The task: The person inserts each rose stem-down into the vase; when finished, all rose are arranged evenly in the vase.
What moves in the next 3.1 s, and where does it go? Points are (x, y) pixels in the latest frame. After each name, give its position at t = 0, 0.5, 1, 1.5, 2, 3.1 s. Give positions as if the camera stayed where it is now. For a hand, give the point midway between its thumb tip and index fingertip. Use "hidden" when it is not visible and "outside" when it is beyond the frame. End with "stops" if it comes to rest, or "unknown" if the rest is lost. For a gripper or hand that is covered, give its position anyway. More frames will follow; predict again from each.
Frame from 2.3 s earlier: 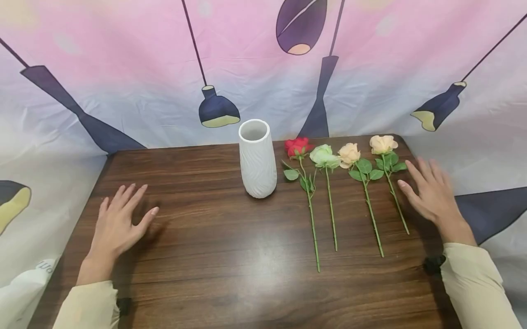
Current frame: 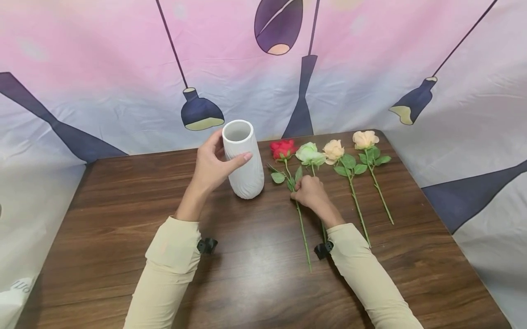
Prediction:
red rose: (289, 171) (289, 166) (294, 143) (304, 116) (321, 91) (344, 31)
right hand: (289, 196) (288, 184) (288, 168) (293, 141) (302, 113) (314, 45)

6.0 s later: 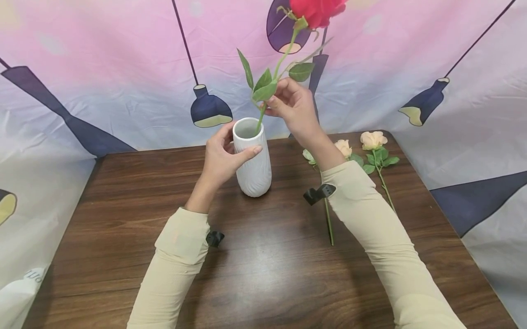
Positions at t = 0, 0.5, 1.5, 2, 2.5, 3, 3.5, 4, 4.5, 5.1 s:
red rose: (282, 60) (270, 68) (267, 94) (259, 100) stops
pale green rose: (312, 160) (312, 160) (312, 160) (312, 160) (312, 160) (312, 160) (312, 160) (312, 160) (312, 160) (322, 170)
right hand: (259, 95) (254, 106) (254, 98) (249, 106) (257, 111) (288, 125) (318, 137) (320, 161) (316, 169) (315, 172)

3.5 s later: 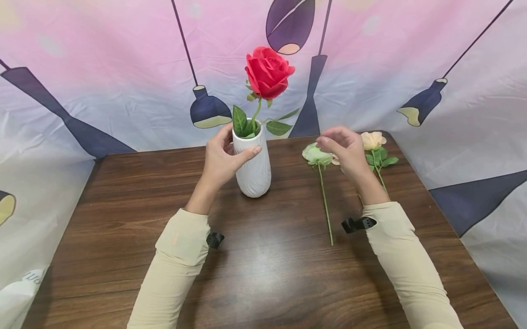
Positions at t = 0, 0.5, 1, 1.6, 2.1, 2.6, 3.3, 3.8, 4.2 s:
pale green rose: (320, 171) (320, 171) (320, 171) (323, 170) (323, 164) (318, 150) (321, 132) (341, 92) (363, 49)
right hand: (317, 137) (319, 161) (315, 170) (315, 172) (312, 168) (309, 154) (310, 133) (322, 95) (340, 56)

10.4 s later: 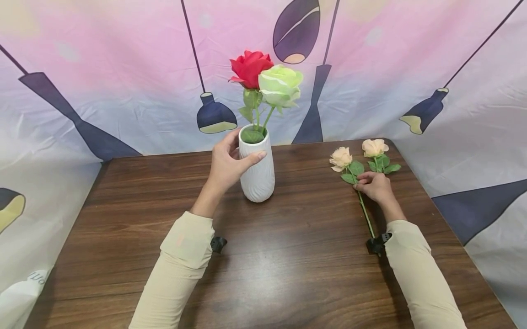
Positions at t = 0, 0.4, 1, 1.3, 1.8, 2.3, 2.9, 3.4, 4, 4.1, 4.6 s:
peach rose: (352, 175) (352, 175) (348, 162) (348, 157) (348, 149) (347, 139) (359, 109) (370, 93) (386, 65) (389, 60) (394, 49)
right hand: (350, 183) (351, 183) (344, 172) (339, 166) (339, 158) (338, 150) (343, 122) (351, 104) (360, 70) (362, 67) (366, 55)

